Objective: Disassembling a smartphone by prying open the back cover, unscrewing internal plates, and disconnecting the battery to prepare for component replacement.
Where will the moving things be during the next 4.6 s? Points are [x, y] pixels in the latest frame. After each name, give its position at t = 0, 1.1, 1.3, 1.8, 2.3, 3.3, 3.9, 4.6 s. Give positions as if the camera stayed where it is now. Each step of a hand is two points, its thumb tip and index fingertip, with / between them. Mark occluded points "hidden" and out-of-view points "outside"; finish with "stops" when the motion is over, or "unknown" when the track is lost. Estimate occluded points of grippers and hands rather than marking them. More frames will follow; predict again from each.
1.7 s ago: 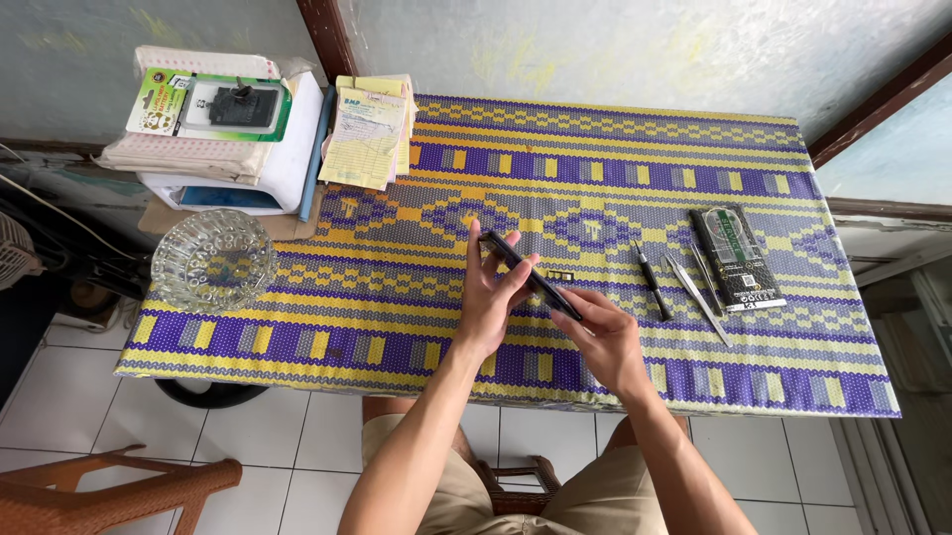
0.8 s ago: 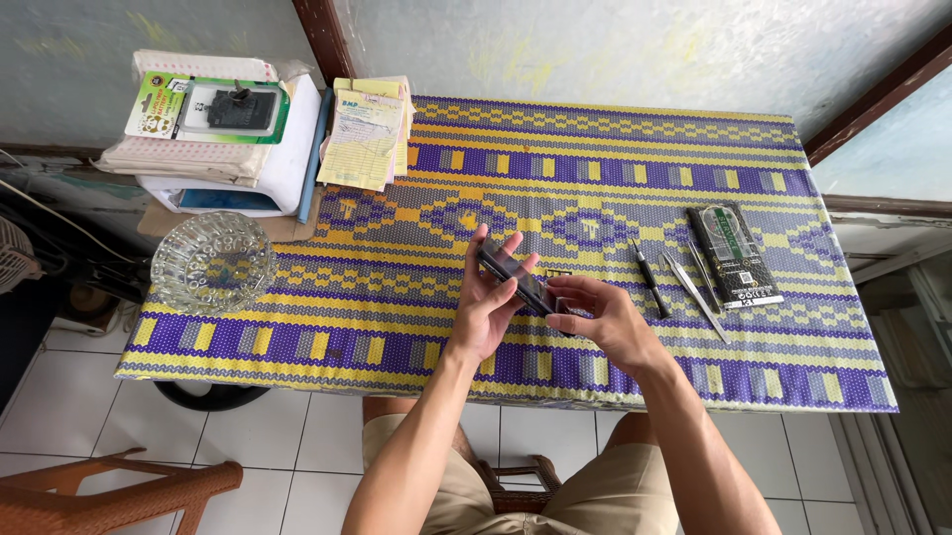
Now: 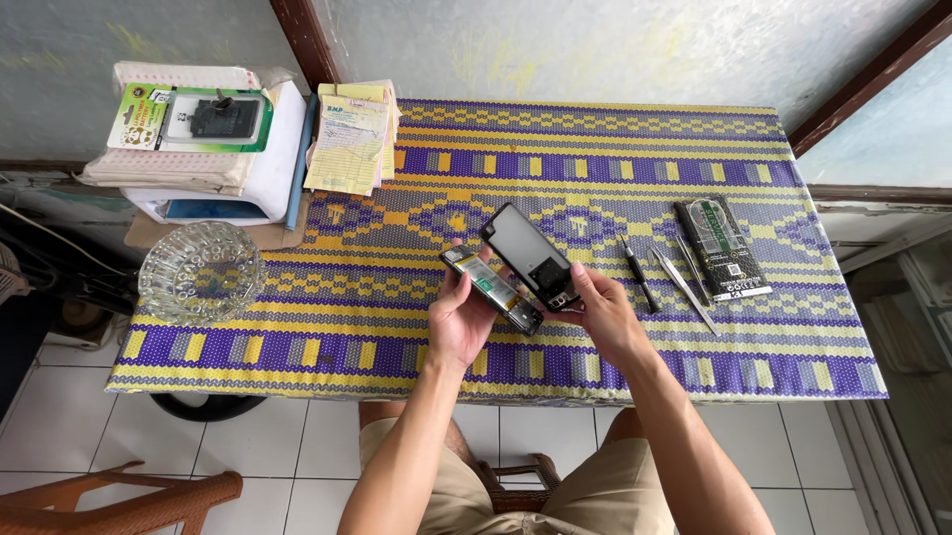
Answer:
smartphone body with white battery: [492, 290] [409, 257] [410, 263] [450, 271] [498, 270] [511, 299] [500, 296] [501, 297]
black-rimmed phone back cover: [533, 257] [577, 255] [550, 243] [504, 237] stops
black-handled precision screwdriver: [640, 278] [640, 278] [640, 278] [640, 278] [640, 278] [604, 262] [500, 313] [513, 311]
left hand: [470, 274]/[459, 238] [369, 239]/[388, 212] [370, 249]/[376, 215] [433, 280]/[407, 229] [483, 298]/[450, 230] [526, 303]/[527, 257] [533, 285]/[519, 264] [537, 285]/[526, 267]
right hand: [573, 264]/[549, 270] [616, 260]/[616, 255] [586, 235]/[586, 230] [534, 227]/[535, 209] [548, 279]/[555, 255] [628, 275]/[622, 259] [541, 313]/[537, 297] [545, 312]/[540, 296]

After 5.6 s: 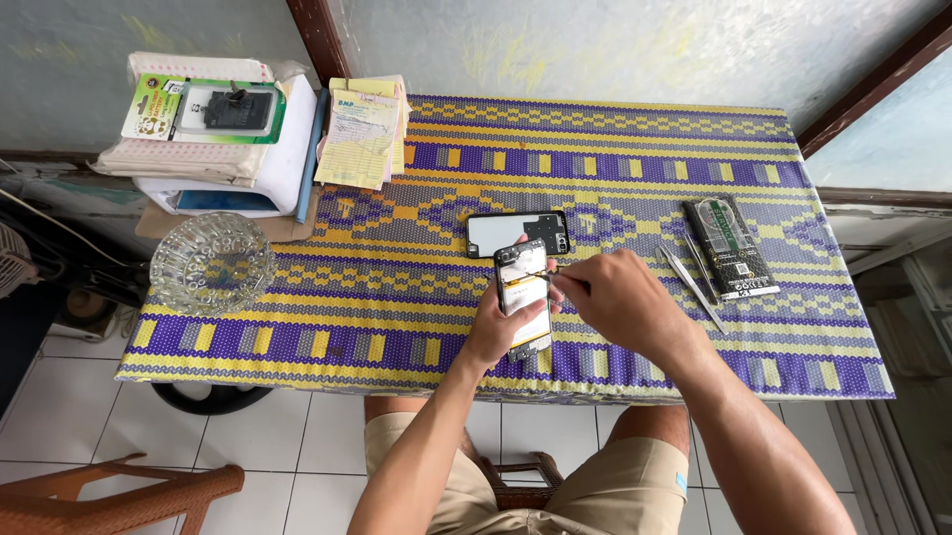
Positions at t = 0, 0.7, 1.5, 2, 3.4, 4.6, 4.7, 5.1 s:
smartphone body with white battery: [524, 299] [526, 303] [521, 304] [523, 306] [492, 287] [509, 296] stops
black-handled precision screwdriver: [576, 281] [578, 281] [571, 284] [567, 291] [566, 253] [567, 264] [576, 269] [569, 266]
left hand: [550, 299]/[543, 251] [540, 310]/[546, 262] [502, 275]/[550, 263] [507, 281]/[550, 278] [461, 256]/[502, 239] [484, 267]/[523, 241] stops
right hand: [564, 282]/[561, 294] [567, 287]/[558, 280] [562, 292]/[545, 275] [555, 298]/[531, 271] [546, 241]/[537, 236] [570, 270]/[580, 300] [568, 271]/[560, 272] [554, 279]/[545, 271]

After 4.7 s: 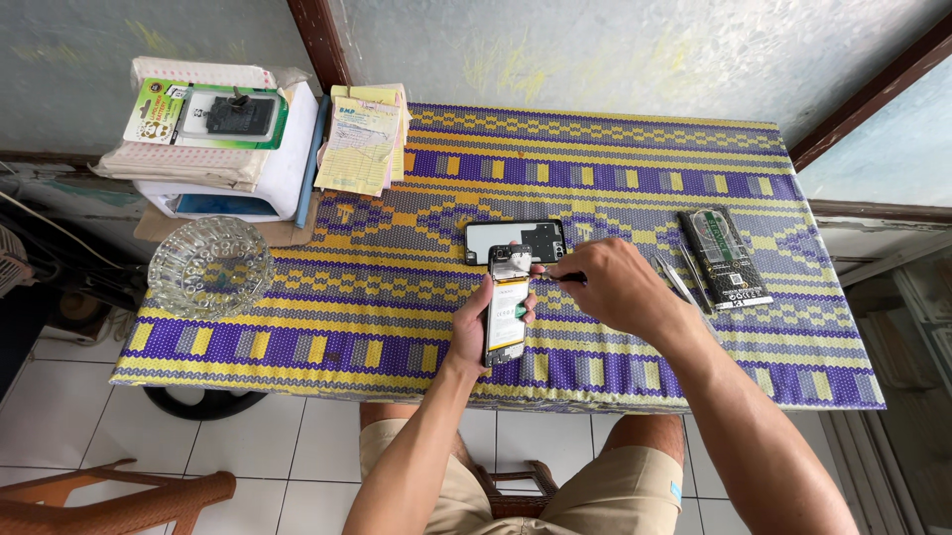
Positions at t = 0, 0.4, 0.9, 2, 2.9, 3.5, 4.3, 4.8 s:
smartphone body with white battery: [507, 305] [501, 301] [505, 304] [506, 304] [509, 304] [492, 299] [487, 308] [493, 308]
black-handled precision screwdriver: [570, 276] [563, 273] [570, 276] [564, 279] [566, 279] [559, 256] [573, 272] [576, 270]
left hand: [486, 274]/[524, 252] [480, 271]/[520, 251] [483, 274]/[522, 256] [487, 279]/[522, 259] [494, 288]/[526, 270] [466, 265]/[496, 243] [462, 271]/[508, 239] [471, 277]/[513, 243]
right hand: [562, 279]/[554, 280] [548, 286]/[540, 278] [555, 283]/[547, 273] [556, 286]/[539, 273] [554, 283]/[539, 274] [547, 253]/[542, 254] [562, 275]/[549, 259] [559, 274]/[546, 269]

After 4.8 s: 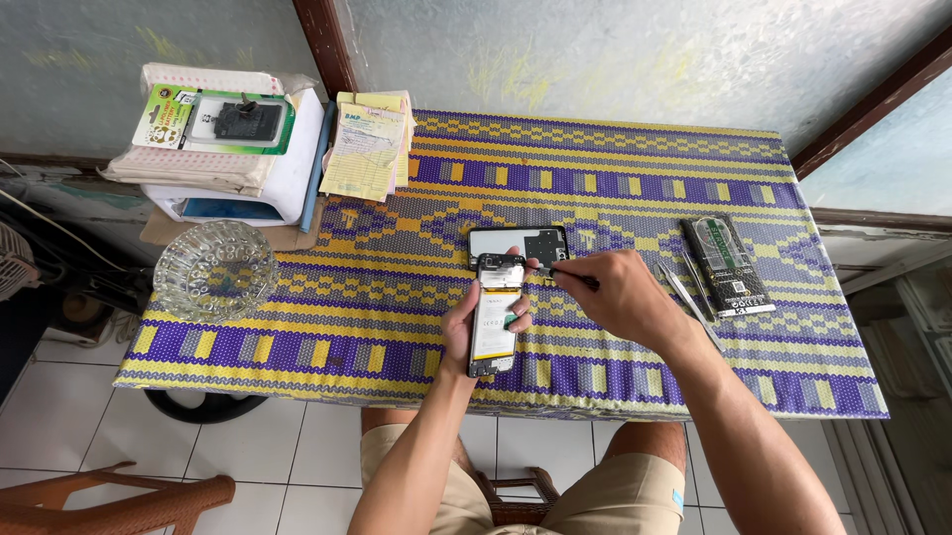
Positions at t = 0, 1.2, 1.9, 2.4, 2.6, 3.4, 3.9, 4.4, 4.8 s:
black-handled precision screwdriver: [579, 276] [573, 269] [565, 270] [568, 275] [567, 278] [567, 284] [569, 283] [571, 259] [553, 266]
left hand: [474, 283]/[516, 249] [480, 285]/[523, 252] [481, 286]/[523, 253] [482, 287]/[524, 254] [486, 286]/[527, 255] [489, 286]/[532, 261] [489, 285]/[533, 258] [467, 276]/[500, 245] [468, 275]/[507, 248]
right hand: [562, 281]/[549, 275] [555, 276]/[547, 270] [556, 267]/[555, 276] [557, 282]/[548, 268] [561, 284]/[547, 271] [557, 293]/[538, 274] [556, 283]/[540, 278] [561, 268]/[549, 255] [549, 274]/[540, 260]

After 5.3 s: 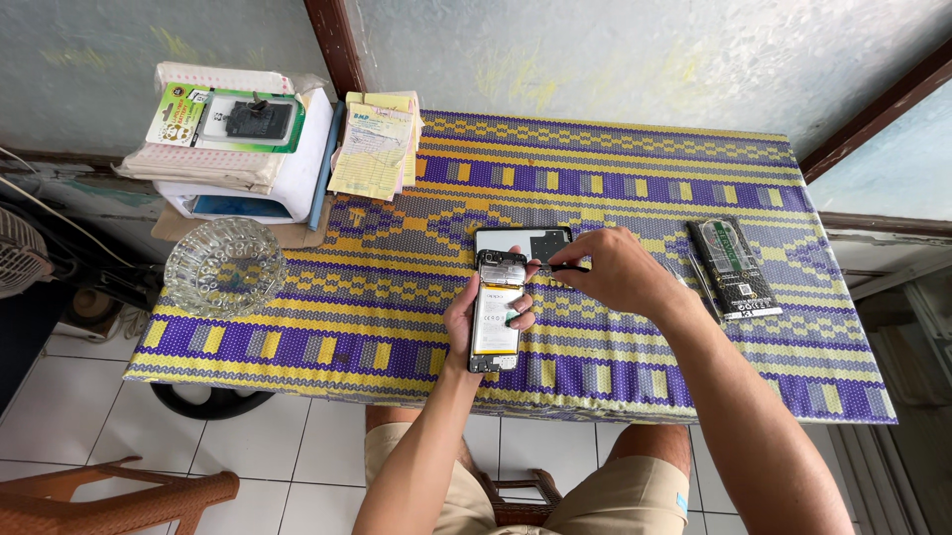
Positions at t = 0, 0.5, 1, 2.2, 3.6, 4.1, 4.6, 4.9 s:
left hand: [477, 277]/[519, 249] [486, 287]/[526, 255] [491, 288]/[530, 255] [494, 289]/[536, 263] [493, 284]/[531, 258] [481, 280]/[525, 252] [488, 286]/[526, 254] [490, 285]/[528, 251]

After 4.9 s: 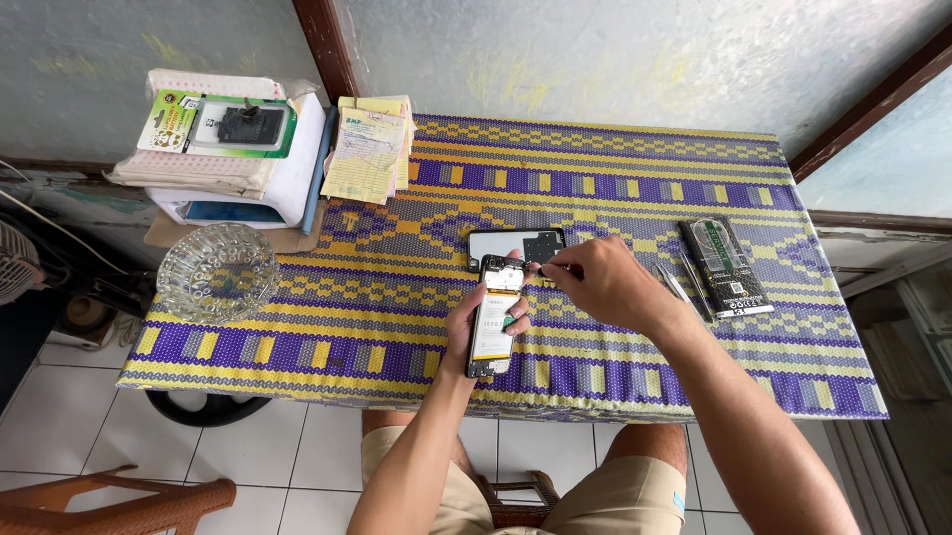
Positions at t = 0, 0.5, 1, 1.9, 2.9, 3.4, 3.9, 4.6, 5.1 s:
black-handled precision screwdriver: [568, 269] [568, 269] [561, 273] [562, 272] [565, 285] [562, 288] [562, 285] [564, 265] [564, 278]
left hand: [483, 287]/[520, 253] [482, 286]/[520, 254] [486, 288]/[524, 256] [487, 289]/[524, 258] [495, 292]/[529, 259] [499, 288]/[539, 271] [499, 288]/[534, 274] [473, 279]/[508, 252] [472, 282]/[507, 248]
right hand: [553, 273]/[544, 273] [547, 271]/[543, 274] [549, 282]/[544, 271] [546, 270]/[542, 270] [552, 294]/[537, 278] [549, 296]/[530, 275] [545, 286]/[531, 274] [555, 261]/[545, 255] [547, 284]/[533, 268]

